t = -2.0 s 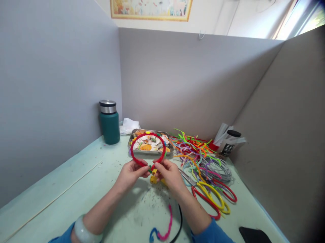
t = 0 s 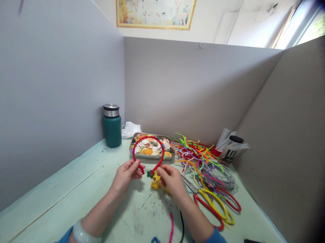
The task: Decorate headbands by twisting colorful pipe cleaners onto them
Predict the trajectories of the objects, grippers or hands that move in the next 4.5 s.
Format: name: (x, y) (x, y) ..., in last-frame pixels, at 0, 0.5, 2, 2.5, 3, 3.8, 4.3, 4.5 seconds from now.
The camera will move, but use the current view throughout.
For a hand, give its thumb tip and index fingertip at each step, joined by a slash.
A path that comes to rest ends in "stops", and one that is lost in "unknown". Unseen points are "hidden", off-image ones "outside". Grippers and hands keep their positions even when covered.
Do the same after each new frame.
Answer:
red decorated headband: (149, 154) (144, 152) (144, 152) (151, 156) (151, 156) (145, 146) (139, 150) (138, 151)
left hand: (141, 160)/(142, 163) (138, 160)/(138, 160) (136, 156)/(135, 158) (139, 158)/(140, 157) (139, 158)/(140, 158) (127, 157)/(125, 155) (131, 159)/(131, 155) (134, 161)/(135, 156)
right hand: (157, 167)/(157, 173) (166, 179)/(169, 181) (160, 168)/(160, 174) (165, 163)/(162, 164) (165, 163)/(163, 164) (155, 149)/(153, 149) (149, 155)/(147, 152) (151, 156)/(148, 150)

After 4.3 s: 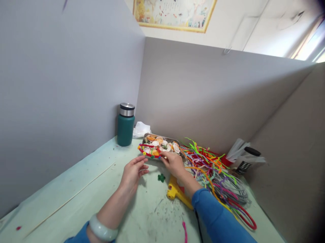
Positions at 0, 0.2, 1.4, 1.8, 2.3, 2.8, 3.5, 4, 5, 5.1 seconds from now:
left hand: (146, 161)/(145, 157) (149, 163)/(150, 159) (149, 159)/(148, 154) (150, 163)/(150, 163) (158, 175)/(156, 178) (161, 179)/(161, 175) (162, 178)/(164, 180) (162, 176)/(160, 174) (147, 154)/(148, 152) (147, 154)/(148, 152)
right hand: (162, 158)/(160, 155) (164, 159)/(161, 153) (166, 157)/(163, 152) (180, 171)/(177, 172) (182, 199)/(187, 196) (184, 200)/(190, 201) (184, 198)/(188, 199) (183, 200)/(188, 202) (184, 195)/(187, 197) (189, 187)/(189, 185)

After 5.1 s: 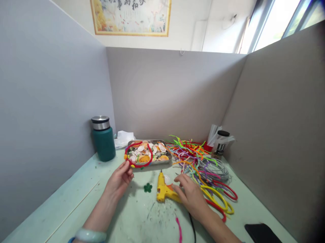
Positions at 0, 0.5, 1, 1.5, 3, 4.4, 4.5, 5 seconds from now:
red decorated headband: (139, 155) (148, 163) (154, 155) (149, 157) (147, 158) (137, 146) stops
yellow hot glue gun: (164, 191) (164, 191) (164, 191) (164, 191) (164, 191) (164, 191) (165, 191) (170, 180)
left hand: (129, 163)/(130, 161) (132, 164)/(135, 165) (143, 169)/(145, 166) (142, 167)/(144, 166) (140, 167)/(142, 167) (140, 172)/(141, 175) (144, 179)/(145, 179) (147, 184)/(148, 186)
right hand: (174, 183)/(174, 182) (165, 165)/(158, 161) (163, 160)/(160, 165) (159, 164)/(156, 164) (153, 165)/(153, 169) (171, 203)/(175, 197) (173, 206)/(176, 198) (178, 193)/(179, 191)

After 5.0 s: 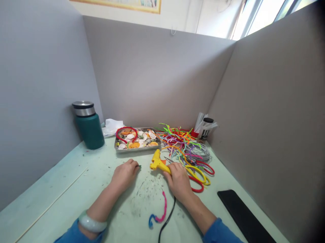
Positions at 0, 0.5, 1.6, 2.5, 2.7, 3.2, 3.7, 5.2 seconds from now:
yellow hot glue gun: (158, 163) (151, 155) stops
left hand: (137, 167)/(138, 169) (143, 161)/(142, 168) (142, 162)/(142, 163) (143, 163)/(142, 166) (144, 162)/(142, 165) (142, 162)/(142, 166) (141, 159)/(140, 167) (144, 163)/(143, 167)
right hand: (166, 173)/(167, 171) (143, 165)/(143, 166) (144, 162)/(144, 167) (145, 164)/(144, 166) (145, 164)/(144, 167) (147, 164)/(143, 160) (146, 164)/(144, 158) (201, 147)/(200, 148)

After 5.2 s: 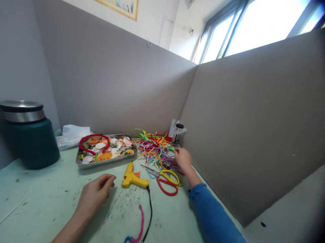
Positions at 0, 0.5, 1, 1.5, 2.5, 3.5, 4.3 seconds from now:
yellow hot glue gun: (132, 178) (132, 178) (132, 178) (132, 178) (132, 178) (132, 177) (123, 180)
thin bare gray headband: hidden hidden hidden (175, 129) (125, 167) (124, 171) (133, 204)
left hand: (117, 177)/(116, 183) (116, 177)/(116, 182) (115, 177)/(116, 181) (118, 176)/(117, 177) (116, 173)/(121, 172) (116, 172)/(119, 177) (132, 185)/(135, 190)
right hand: (175, 151)/(174, 152) (183, 146)/(182, 148) unknown

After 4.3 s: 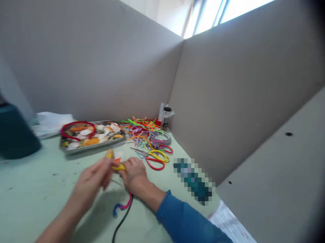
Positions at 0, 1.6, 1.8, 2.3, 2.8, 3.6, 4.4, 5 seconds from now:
yellow hot glue gun: (113, 162) outside outside outside outside outside outside outside
pink and blue pipe cleaner: (124, 206) (124, 206) (124, 206) (73, 221) (75, 175) (107, 105) (114, 137) (114, 137)
thin bare gray headband: (116, 177) (119, 162) (111, 166) (106, 176) (103, 180) (104, 175) (111, 170) (109, 175)
left hand: (113, 161)/(118, 166) (103, 156)/(112, 165) (96, 157)/(101, 165) (63, 225)/(58, 222) (68, 176)/(71, 175) (103, 112)/(102, 107) (84, 159)/(83, 164) outside
right hand: (120, 173)/(123, 168) (112, 155)/(109, 162) (130, 145)/(120, 152) (118, 160)/(117, 158) (117, 162)/(113, 161) (118, 163)/(113, 161) (124, 154)/(121, 154) (119, 158)/(118, 158)

